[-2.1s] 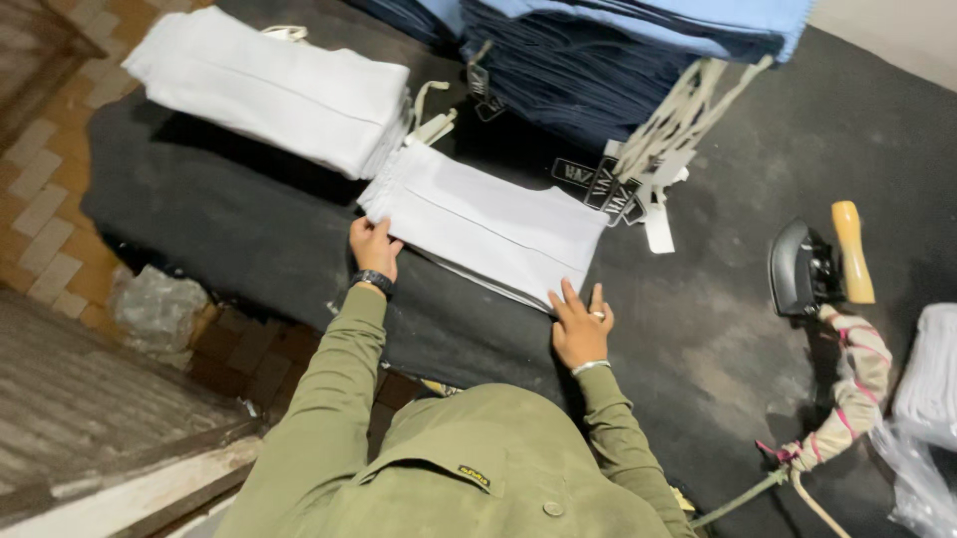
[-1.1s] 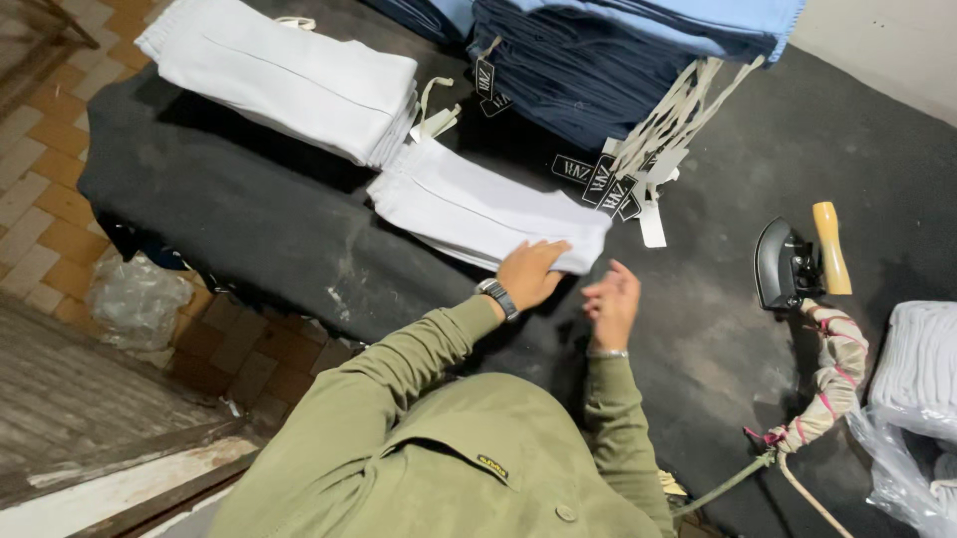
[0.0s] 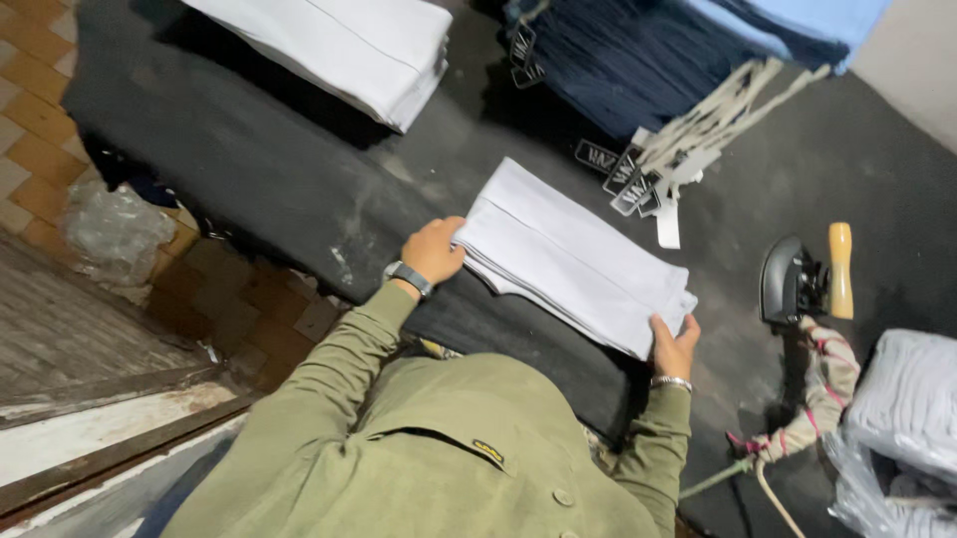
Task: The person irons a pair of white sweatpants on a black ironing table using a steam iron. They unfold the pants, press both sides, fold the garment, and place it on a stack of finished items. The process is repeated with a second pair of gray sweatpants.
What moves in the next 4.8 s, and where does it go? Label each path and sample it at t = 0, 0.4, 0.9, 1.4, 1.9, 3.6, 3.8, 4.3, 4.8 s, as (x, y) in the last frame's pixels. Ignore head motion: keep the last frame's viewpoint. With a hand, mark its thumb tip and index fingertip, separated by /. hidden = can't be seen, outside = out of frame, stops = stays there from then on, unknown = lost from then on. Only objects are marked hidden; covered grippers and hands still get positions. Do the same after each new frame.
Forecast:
white sweatpants: (571, 263) (534, 270) outside outside stops
light gray sweatpants: hidden hidden hidden hidden hidden (796, 423) (573, 335) (548, 320) (576, 271)
left hand: (462, 246)/(462, 219) (421, 167)/(432, 156) outside (380, 215)/(378, 208) (566, 327)/(580, 311) (556, 304)/(560, 289) (548, 280)/(556, 275) (524, 298)/(526, 284) (542, 236)/(563, 212)
right hand: (653, 309)/(693, 307) (631, 309)/(636, 284) (453, 83)/(462, 56) (567, 304)/(571, 299) (599, 394)/(611, 389) (897, 450)/(910, 446) (591, 364)/(593, 354) (568, 370)/(592, 340) (571, 341)/(611, 302)

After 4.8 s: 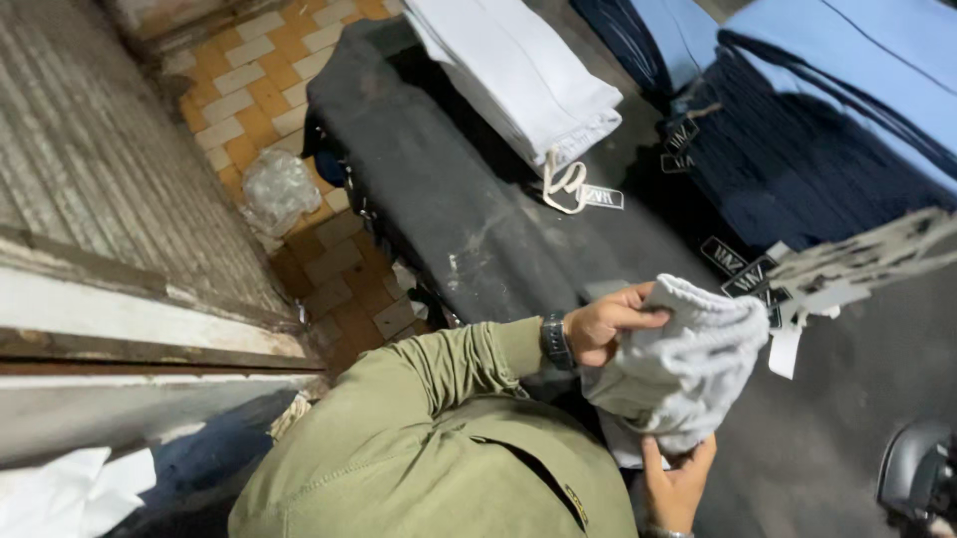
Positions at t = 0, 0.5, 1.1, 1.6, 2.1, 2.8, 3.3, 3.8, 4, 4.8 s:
light gray sweatpants: (680, 366) (648, 390) (677, 356) (659, 397) (708, 362) (621, 295) (721, 412) (729, 391) (658, 302) (660, 356)
left hand: (661, 317)/(689, 302) (650, 355)/(659, 377) (656, 364)/(683, 320) (675, 391)/(729, 372) (696, 358)/(682, 302) (633, 207)/(590, 166) (715, 388)/(718, 347) (739, 323)/(721, 285) (695, 232)/(657, 195) (568, 257)/(560, 240)
right hand: (647, 437)/(704, 415) (653, 426)/(710, 415) (631, 392)/(708, 357) (623, 397)/(625, 374) (641, 362)/(669, 339) (613, 464)/(614, 447) (585, 394)/(628, 356) (641, 349)/(654, 340) (585, 422)/(588, 394) (796, 537)/outside

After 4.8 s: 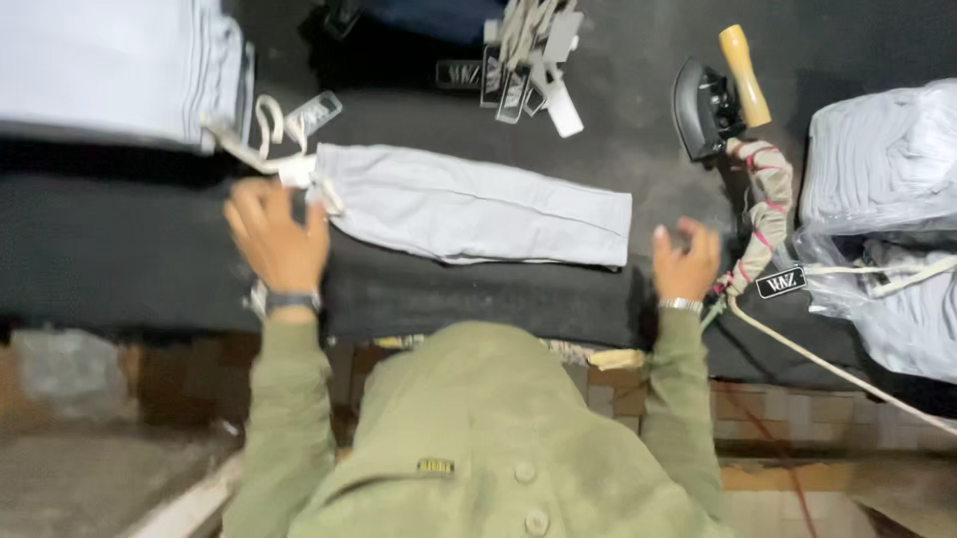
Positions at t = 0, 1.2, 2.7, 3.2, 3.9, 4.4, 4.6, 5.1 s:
light gray sweatpants: (471, 209) (461, 214) (476, 239) (479, 234) (489, 231) (491, 221) (517, 168) (498, 186)
left hand: (319, 203)/(293, 197) (442, 262)/(427, 253) (443, 282)/(427, 279) (448, 283)/(432, 283) (363, 155)/(317, 137) (346, 136)/(331, 143) (339, 93)/(330, 71) (409, 161)/(412, 142)
right hand: (660, 236)/(679, 231) (582, 241)/(580, 229) (509, 334)/(520, 315) (620, 272)/(635, 299) (616, 273)/(631, 280) (613, 214)/(624, 217) (692, 191)/(719, 187) (638, 205)/(645, 203)

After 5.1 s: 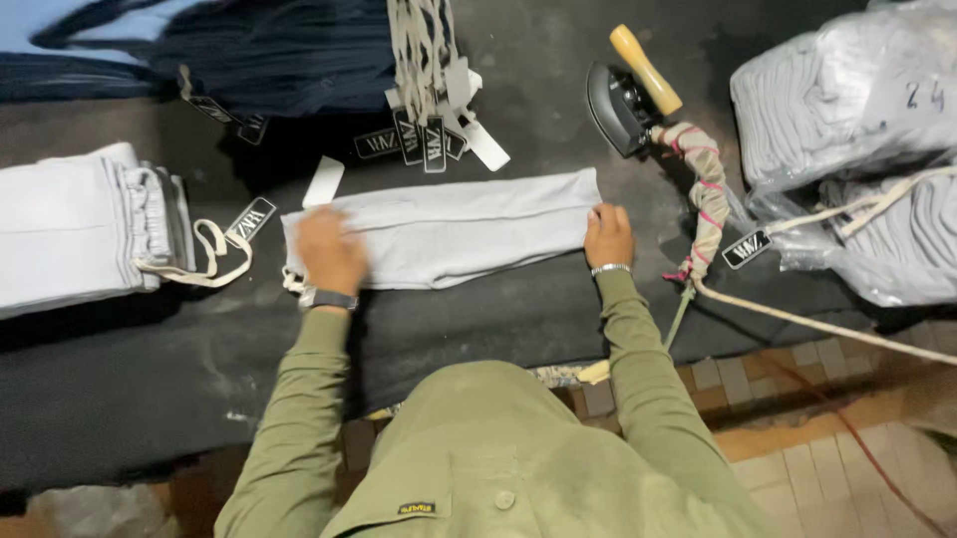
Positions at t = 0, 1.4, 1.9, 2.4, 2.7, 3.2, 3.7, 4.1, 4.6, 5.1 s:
light gray sweatpants: (444, 232) (444, 233) (442, 234) (439, 231) (439, 231) (439, 231) (440, 228) (444, 229) (451, 213) (448, 232)
steam iron with wooden handle: (628, 99) (628, 99) (628, 99) (623, 107) (622, 124) (553, 194) (496, 209) (435, 222) (362, 259) (612, 191)
left hand: (352, 232)/(349, 214) (439, 288)/(430, 288) (431, 294)/(423, 291) (434, 294)/(434, 280) (440, 292)/(437, 283) (406, 264)/(395, 274) (318, 247)/(295, 244) (300, 247)/(299, 246) (294, 242)/(289, 249) (287, 239)/(277, 248)
right hand: (588, 209)/(594, 206) (588, 233)/(609, 243) (582, 223)/(613, 224) (625, 110)/(667, 93) (631, 121)/(650, 105) (565, 197)/(574, 178) (505, 207)/(516, 192) (451, 214)/(458, 193) (385, 252)/(378, 238) (611, 194)/(637, 176)

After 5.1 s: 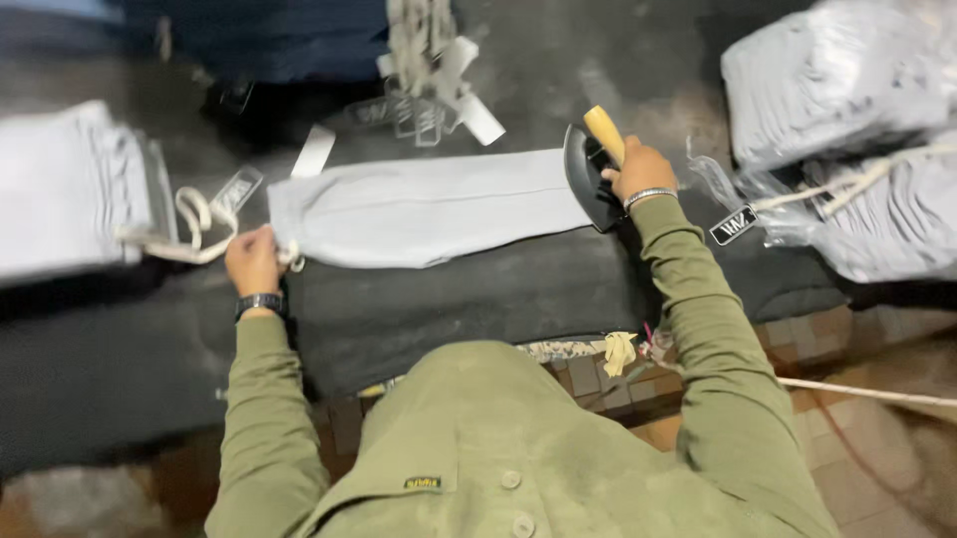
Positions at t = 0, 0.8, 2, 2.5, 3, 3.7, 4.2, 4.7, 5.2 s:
light gray sweatpants: (437, 209) (379, 141) (419, 204) (413, 202) (413, 202) (402, 204) (404, 212) (417, 200) (417, 200)
steam iron with wooden handle: (601, 169) (630, 141) (630, 141) (615, 153) (545, 178) (451, 147) (378, 191) (359, 208) (594, 164)
left hand: (271, 213)/(260, 223) (178, 190)/(177, 173) (357, 238)/(349, 223) (386, 245)/(371, 224) (389, 248)/(378, 215) (281, 249)/(265, 248) (265, 240)/(261, 238) (259, 252)/(244, 260) (234, 257)/(233, 265)
right hand: (599, 174)/(625, 156) (581, 144)/(579, 136) (517, 190)/(539, 140) (625, 152)/(653, 137) (562, 182)/(572, 157) (469, 154)/(480, 136) (401, 191)/(401, 171) (381, 208)/(375, 194) (607, 164)/(629, 155)

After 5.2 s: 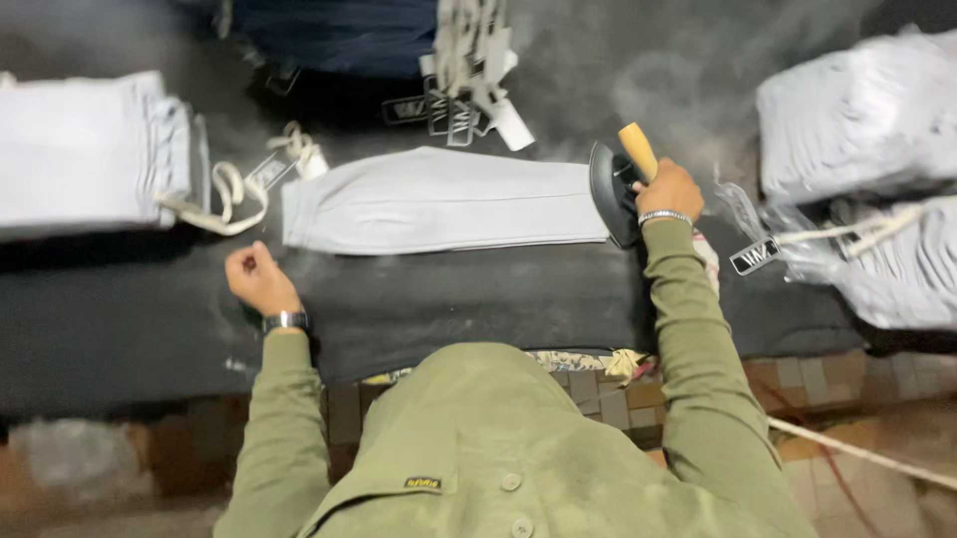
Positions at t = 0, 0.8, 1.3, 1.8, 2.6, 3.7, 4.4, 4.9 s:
light gray sweatpants: (446, 203) (450, 202) (398, 201) (398, 198) (391, 200) (461, 204) (246, 161) outside
steam iron with wooden handle: (622, 182) (655, 167) stops
left hand: (261, 236)/(259, 244) (350, 243)/(327, 211) (428, 215)/(395, 177) (405, 238)/(394, 216) (460, 269)/(444, 225) (367, 235)/(346, 237) (72, 175)/(32, 158) outside
right hand: (635, 184)/(657, 176) (583, 217)/(603, 209) (460, 269)/(475, 214) (439, 217)/(464, 170) (486, 220)/(484, 208) (572, 197)/(574, 190) (377, 183)/(361, 169) (327, 243)/(320, 239)

